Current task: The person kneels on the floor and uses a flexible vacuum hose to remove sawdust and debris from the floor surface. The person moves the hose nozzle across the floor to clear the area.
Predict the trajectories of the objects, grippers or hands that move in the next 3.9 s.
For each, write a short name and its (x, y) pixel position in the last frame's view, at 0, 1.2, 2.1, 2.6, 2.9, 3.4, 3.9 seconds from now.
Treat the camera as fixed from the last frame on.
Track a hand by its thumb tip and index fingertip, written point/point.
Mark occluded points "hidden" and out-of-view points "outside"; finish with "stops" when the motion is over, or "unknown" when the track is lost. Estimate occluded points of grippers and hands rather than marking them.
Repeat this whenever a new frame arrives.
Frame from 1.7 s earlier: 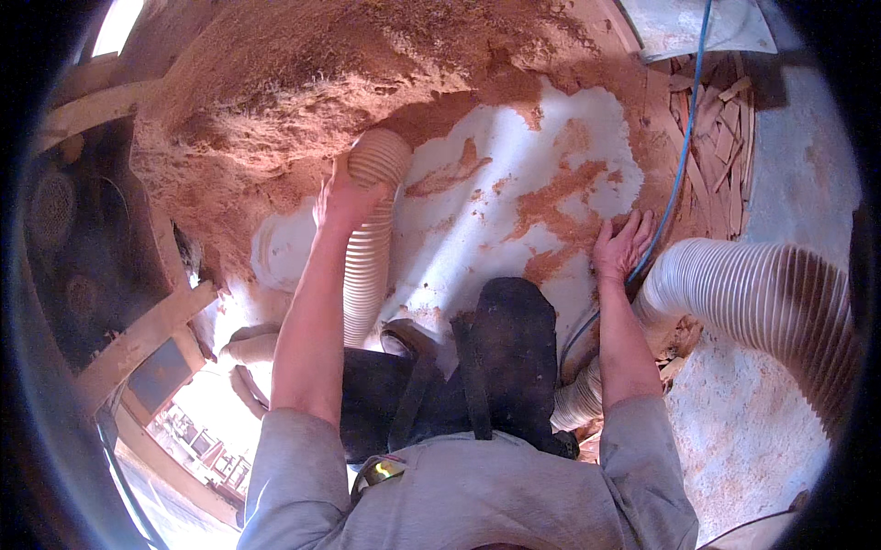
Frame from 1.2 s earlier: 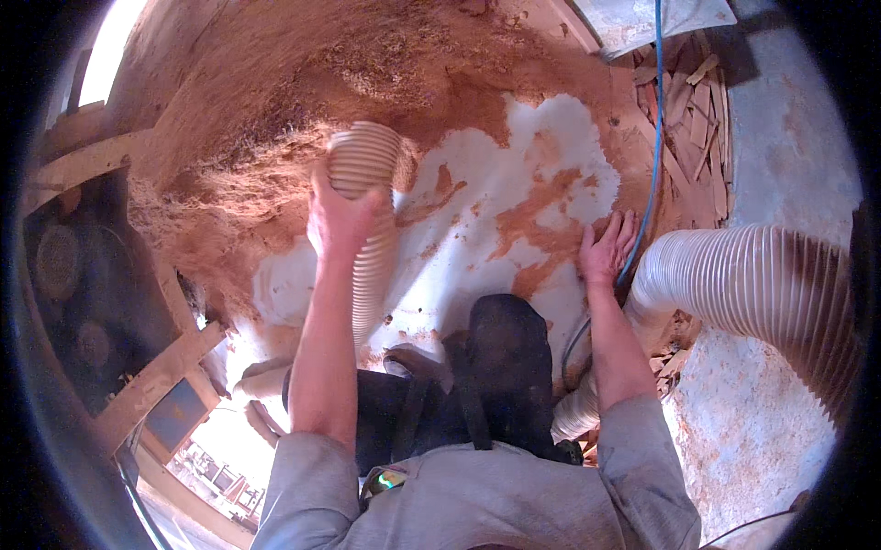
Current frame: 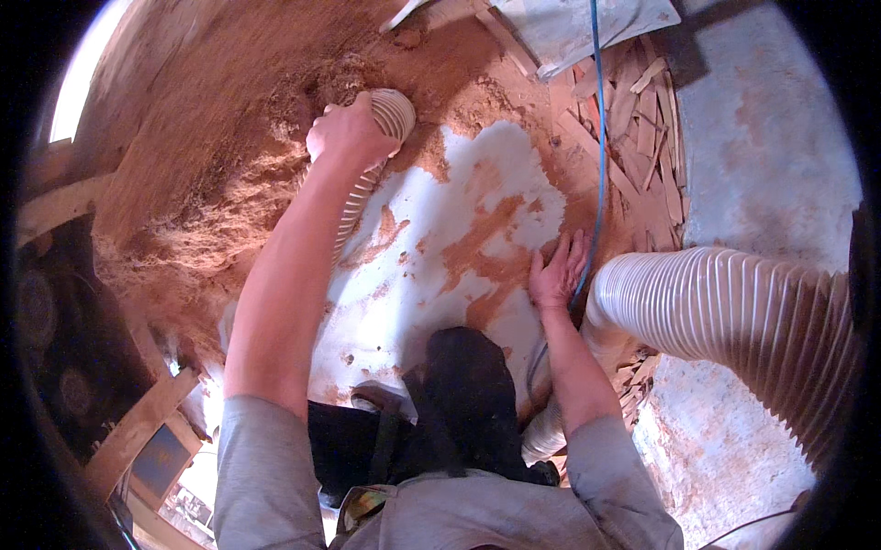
flexible ribbed vacuum hose: (358, 199) (379, 260) (351, 219) (341, 162) (347, 152) (381, 180) (289, 333)
left hand: (390, 146)/(363, 100) (404, 210)/(372, 150) (365, 158)/(322, 119) (373, 97)/(346, 63) (385, 87)/(365, 50) (384, 205)/(366, 121) (379, 295)/(339, 248)
right hand: (537, 254)/(567, 233) (537, 257)/(565, 234) (536, 256)/(566, 234) (533, 257)/(565, 234) (537, 260)/(566, 237) (534, 259)/(563, 237) (486, 196)/(500, 171)

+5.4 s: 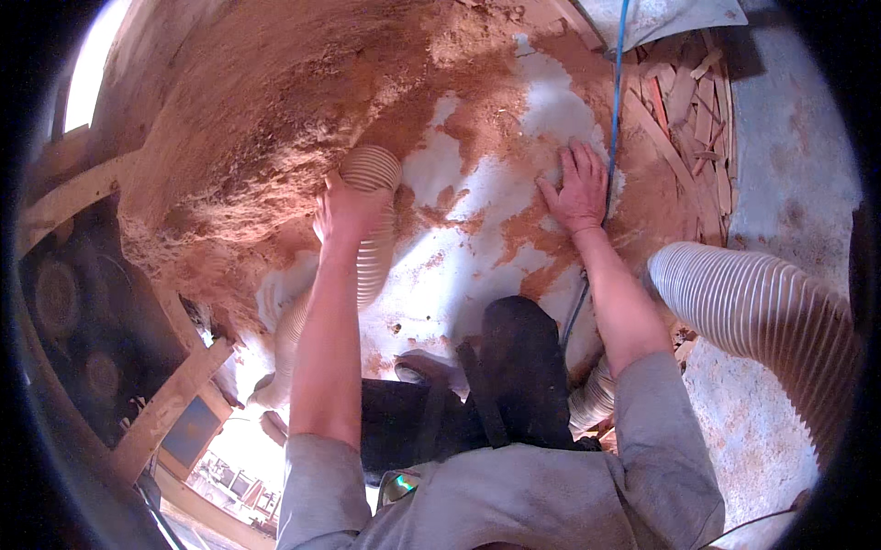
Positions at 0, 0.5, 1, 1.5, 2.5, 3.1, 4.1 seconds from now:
flexible ribbed vacuum hose: (373, 261) (388, 190) (410, 182) (404, 125) (354, 113) (350, 307) (343, 282)
left hand: (385, 199)/(331, 178) (411, 130)/(365, 94) (445, 124)/(411, 76) (449, 52)/(416, 17) (452, 109)/(468, 55) (440, 292)/(425, 236) (351, 225)/(310, 190)

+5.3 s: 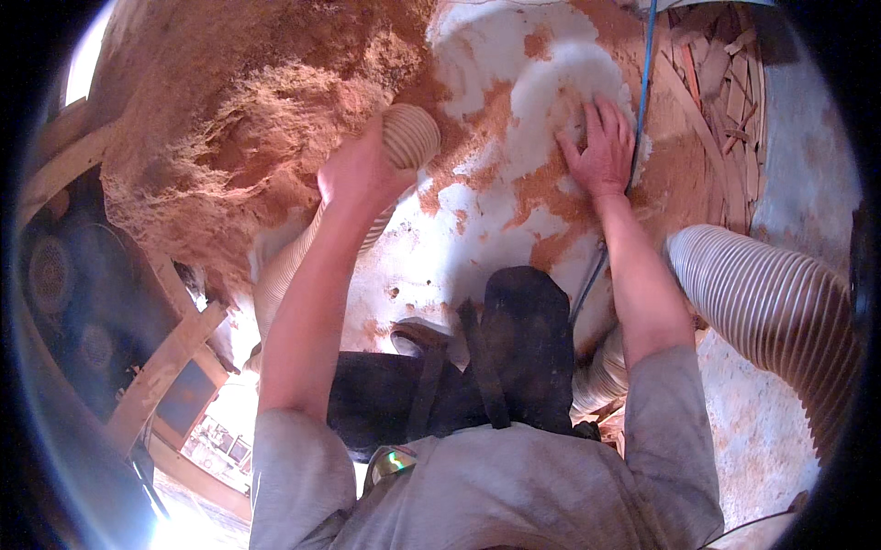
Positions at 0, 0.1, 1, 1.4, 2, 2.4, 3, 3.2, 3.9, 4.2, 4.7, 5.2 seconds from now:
flexible ribbed vacuum hose: (374, 231) (315, 224) (311, 304) (331, 303) (320, 254) (305, 277) (333, 295) (322, 275) (313, 267) (331, 250) (296, 220) (331, 304)
left hand: (407, 175)/(376, 119) (414, 170)/(382, 114) (395, 271)/(341, 235) (319, 253)/(280, 237) (334, 193)/(292, 152) (323, 231)/(290, 180) (332, 245)/(296, 213) (327, 213)/(293, 178) (380, 253)/(374, 197) (353, 180)/(316, 134) (378, 213)/(396, 151) (345, 259)/(310, 216)

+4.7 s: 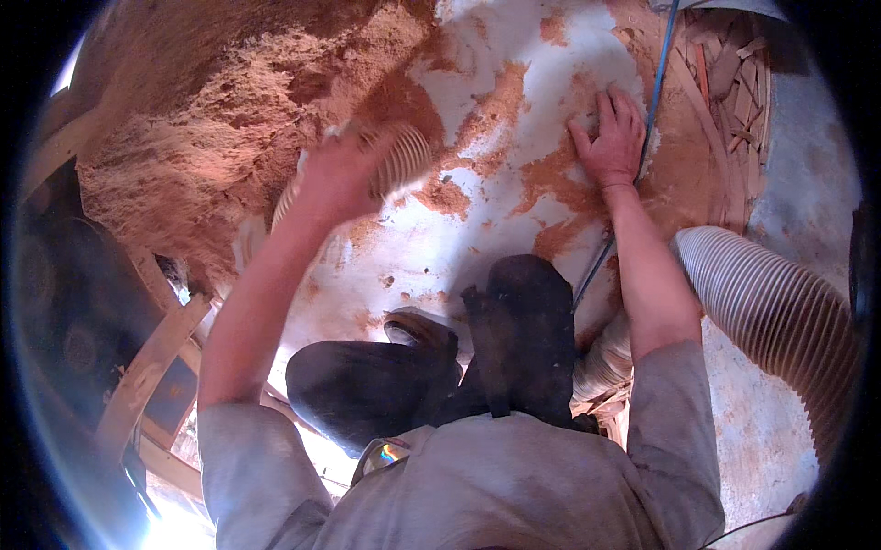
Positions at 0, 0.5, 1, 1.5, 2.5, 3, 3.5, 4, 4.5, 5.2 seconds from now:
flexible ribbed vacuum hose: (288, 206) (311, 300) (296, 278) (297, 288) (271, 301) (309, 311) (325, 311) (326, 301) (297, 229) (310, 266)
left hand: (376, 198)/(397, 132) (338, 247)/(300, 202) (273, 219)/(240, 196) (317, 251)/(317, 189) (374, 246)/(365, 191) (305, 262)/(269, 241) (366, 262)/(346, 204) (360, 260)/(326, 209) (337, 155)/(300, 107) (339, 195)/(288, 159)

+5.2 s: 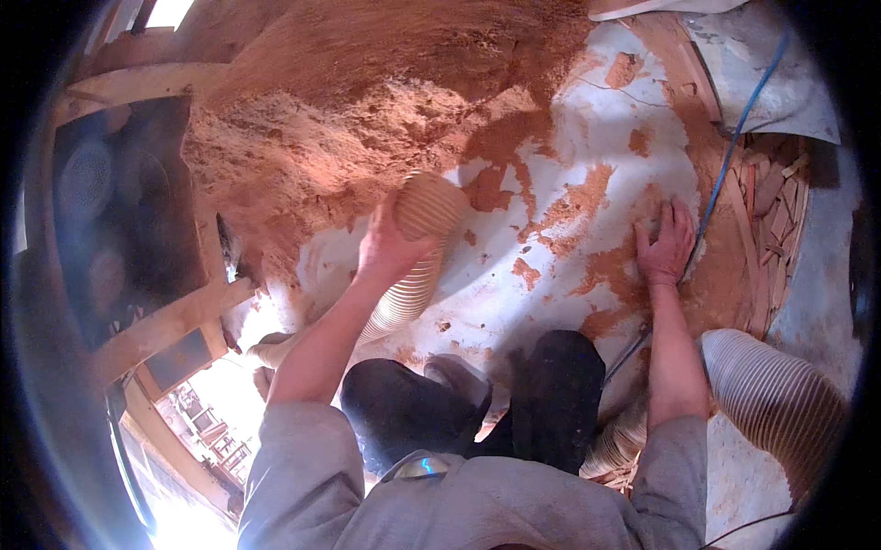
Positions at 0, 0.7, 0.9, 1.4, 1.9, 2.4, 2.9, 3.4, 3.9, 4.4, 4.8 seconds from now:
flexible ribbed vacuum hose: (410, 289) (377, 275) (374, 269) (368, 262) (339, 250) (347, 245) (422, 278) (431, 242) stops
thin wooden scrap stick: hidden hidden hidden hidden hidden hidden hidden (356, 106) (351, 43) (706, 205) hidden
left hand: (432, 237)/(392, 189) (361, 213)/(323, 197) (360, 208)/(322, 190) (363, 200)/(319, 175) (339, 183)/(295, 154) (347, 186)/(302, 154) (445, 221)/(398, 184) (332, 94)/(347, 93) (354, 73)/(346, 79) (671, 253)/(674, 223) (533, 209)/(494, 141)

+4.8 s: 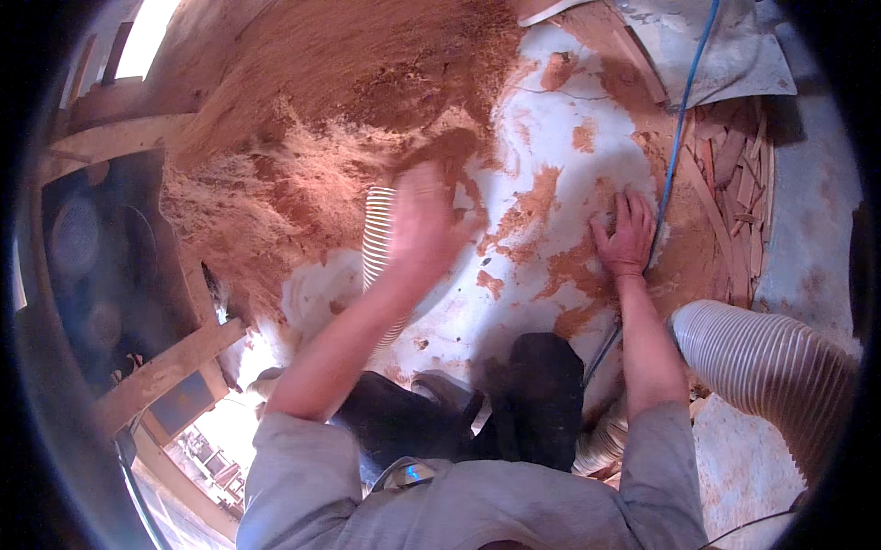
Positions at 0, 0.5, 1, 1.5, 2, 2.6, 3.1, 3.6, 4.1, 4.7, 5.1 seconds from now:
flexible ribbed vacuum hose: (376, 261) (380, 307) (360, 306) (348, 287) (356, 305) (373, 279) (350, 295) (395, 250) (406, 257) (408, 247) (359, 279)
left hand: (481, 223)/(435, 165) (390, 253)/(340, 222) (357, 242)/(312, 220) (358, 212)/(315, 184) (393, 251)/(375, 192) (402, 216)/(362, 179) (400, 248)/(391, 185) (431, 185)/(394, 141) (441, 212)/(414, 165) (446, 197)/(405, 142) (348, 221)/(312, 200)

